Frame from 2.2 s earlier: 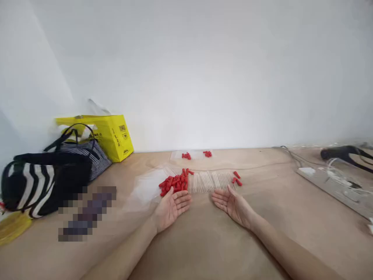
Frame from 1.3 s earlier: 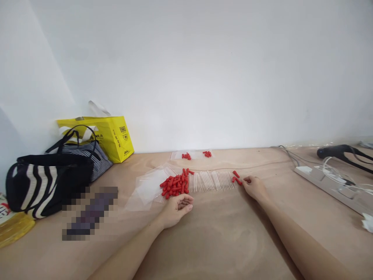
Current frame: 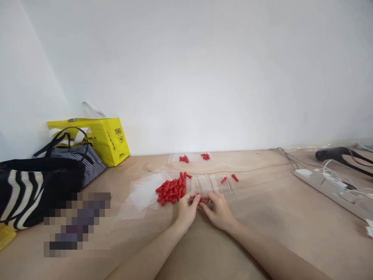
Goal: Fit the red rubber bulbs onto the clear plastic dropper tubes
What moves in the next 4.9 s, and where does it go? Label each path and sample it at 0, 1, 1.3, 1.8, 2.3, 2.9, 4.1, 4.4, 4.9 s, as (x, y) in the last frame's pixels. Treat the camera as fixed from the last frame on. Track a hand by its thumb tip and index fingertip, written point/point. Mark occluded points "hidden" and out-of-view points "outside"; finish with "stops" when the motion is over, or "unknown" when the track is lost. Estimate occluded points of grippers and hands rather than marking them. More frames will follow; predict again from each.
red rubber bulb: (201, 200) (194, 201) (194, 202) (196, 203) (192, 201) (188, 199) (192, 205) stops
clear plastic dropper tube: hidden hidden hidden hidden (228, 182) (201, 197) (200, 204) stops
left hand: (201, 195)/(201, 199) (198, 206)/(196, 206) (198, 207)/(197, 206) (199, 208)/(198, 207) (195, 205)/(194, 204) (191, 200)/(193, 198) (194, 205)/(196, 206) (195, 207)/(196, 208) (197, 208)/(197, 210)
right hand: (202, 204)/(201, 204) (233, 179)/(233, 180) (230, 181)/(232, 183) (231, 179)/(231, 181) (229, 176)/(230, 179) (204, 197)/(200, 198) (207, 204)/(201, 207) (206, 205)/(201, 206) (208, 206)/(199, 209)

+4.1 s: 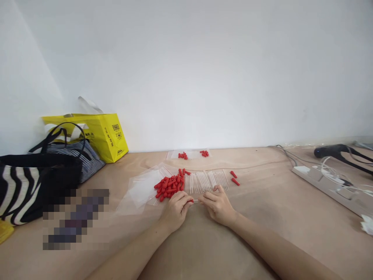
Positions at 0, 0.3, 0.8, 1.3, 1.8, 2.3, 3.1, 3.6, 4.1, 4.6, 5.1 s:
red rubber bulb: (190, 201) (191, 202) (191, 203) (190, 200) (190, 200) (190, 201) (211, 167) (226, 171) stops
red rubber bulb: (235, 182) (235, 182) (235, 182) (235, 182) (235, 182) (235, 182) (235, 182) (235, 182) (238, 179) (194, 201) (191, 200)
clear plastic dropper tube: (198, 201) (199, 201) (198, 202) (200, 200) (200, 200) (199, 200) (220, 175) (229, 181) (231, 183) stops
left hand: (192, 202)/(194, 203) (193, 203)/(194, 204) (195, 204)/(196, 206) (194, 202)/(194, 204) (194, 202)/(194, 204) (194, 202)/(195, 205) (187, 198)/(188, 188) (188, 200)/(190, 199) (189, 201)/(191, 202) (196, 207)/(198, 203) (189, 202)/(193, 201)
right hand: (205, 201)/(200, 203) (204, 201)/(200, 203) (206, 202)/(198, 205) (202, 200)/(198, 201) (201, 200)/(198, 202) (200, 200)/(197, 202) (221, 180)/(219, 178) (231, 180)/(230, 180) (235, 179)/(237, 183) (195, 205)/(196, 205) (226, 177)/(226, 178)

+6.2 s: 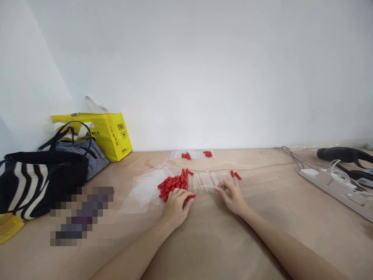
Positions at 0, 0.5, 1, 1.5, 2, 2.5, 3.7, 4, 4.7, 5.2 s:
red rubber bulb: (191, 197) (190, 196) (189, 195) (192, 200) (193, 203) (191, 199) (192, 206) (192, 202) (195, 195) (228, 173)
clear plastic dropper tube: (212, 188) (204, 195) (201, 197) (203, 200) (204, 203) (202, 199) (203, 205) (203, 201) (208, 196) (233, 183)
left hand: (192, 199)/(194, 197) (192, 198)/(194, 196) (192, 196)/(193, 195) (194, 202)/(196, 202) (194, 202)/(196, 205) (194, 199)/(195, 201) (197, 205)/(197, 207) (197, 204)/(197, 202) (195, 203)/(194, 193) (191, 200)/(192, 196)
right hand: (218, 188)/(218, 190) (212, 196)/(212, 199) (208, 201)/(204, 200) (215, 199)/(206, 200) (213, 203)/(210, 207) (211, 200)/(209, 205) (208, 204)/(205, 206) (209, 201)/(205, 204) (214, 195)/(210, 196) (236, 181)/(236, 183)

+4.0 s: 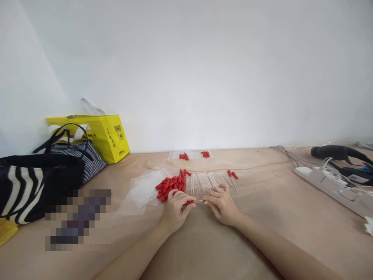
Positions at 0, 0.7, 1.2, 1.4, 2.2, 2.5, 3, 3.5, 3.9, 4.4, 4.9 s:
red rubber bulb: (189, 202) (193, 195) (226, 173) stops
red rubber bulb: (235, 175) (235, 175) (235, 175) (235, 175) (212, 184) (199, 205) (198, 205) (195, 199) (190, 198) (189, 197) (190, 200)
clear plastic dropper tube: (200, 201) (205, 196) (230, 182) (231, 183) stops
clear plastic dropper tube: hidden hidden hidden hidden hidden hidden hidden hidden (219, 186) (201, 196) (202, 201)
left hand: (195, 205)/(195, 202) (193, 204)/(192, 193) (189, 200)/(190, 197) (189, 201)/(190, 199) (189, 202)/(192, 196) (194, 208)/(197, 202) (198, 206)/(200, 207) (194, 201)/(198, 200) (194, 200)/(193, 200) (192, 198)/(194, 196) (194, 201)/(195, 202)
right hand: (207, 202)/(203, 204) (211, 196)/(208, 197) (234, 181)/(233, 183) (233, 181)/(233, 183) (218, 186)/(218, 187) (207, 198)/(207, 197) (227, 180)/(228, 183) (227, 179)/(229, 183) (219, 186)/(218, 188) (210, 200)/(201, 197) (208, 204)/(201, 202)

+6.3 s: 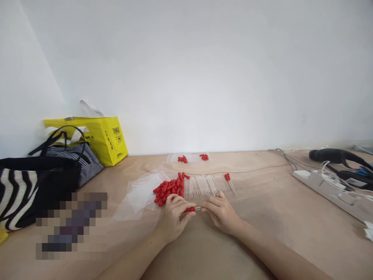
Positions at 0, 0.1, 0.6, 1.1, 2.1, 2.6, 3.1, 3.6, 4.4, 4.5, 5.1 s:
red rubber bulb: (190, 209) (188, 208) (188, 209) (187, 206) (223, 178) stops
clear plastic dropper tube: (201, 208) (201, 208) (199, 209) (199, 206) (227, 186) stops
clear plastic dropper tube: hidden hidden hidden hidden hidden hidden (219, 189) (206, 196) (198, 206) (201, 203) (197, 204)
left hand: (195, 213)/(196, 210) (194, 212)/(193, 204) (192, 209)/(192, 210) (191, 207)/(192, 206) (179, 199)/(180, 195) (177, 187)/(174, 185) (179, 178)/(177, 181) (187, 210)/(188, 210) (185, 208)/(187, 209) stops
right hand: (205, 208)/(199, 209) (205, 208)/(200, 207) (204, 209)/(198, 209) (204, 208)/(197, 208) (227, 185)/(227, 186) (225, 185)/(226, 190) (221, 186)/(222, 190) (213, 199)/(213, 203) (206, 205)/(208, 208) (207, 202)/(208, 206) (204, 206)/(197, 207)

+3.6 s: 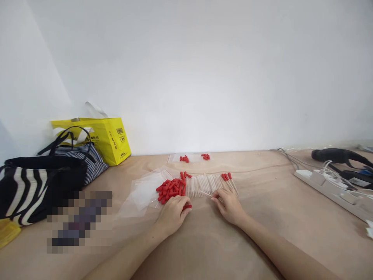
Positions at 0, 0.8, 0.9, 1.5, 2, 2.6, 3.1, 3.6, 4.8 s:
red rubber bulb: (188, 205) (186, 204) (186, 204) (186, 202) (189, 207) (189, 211) (191, 213) (190, 208) (228, 174)
clear plastic dropper tube: (208, 194) (200, 205) (202, 201) (199, 202) (199, 206) (200, 209) (201, 210) (201, 207) (234, 183)
left hand: (189, 208)/(190, 208) (187, 206)/(189, 207) (187, 205)/(188, 207) (187, 205)/(188, 205) (190, 208)/(191, 210) (193, 211)/(193, 214) (195, 213)/(195, 217) (193, 209)/(194, 209) (179, 201)/(180, 196)
right hand: (214, 198)/(214, 201) (208, 203)/(209, 207) (209, 200)/(209, 205) (206, 204)/(199, 205) (205, 207)/(200, 208) (205, 208)/(201, 211) (204, 209)/(201, 213) (205, 206)/(202, 210) (235, 184)/(234, 185)

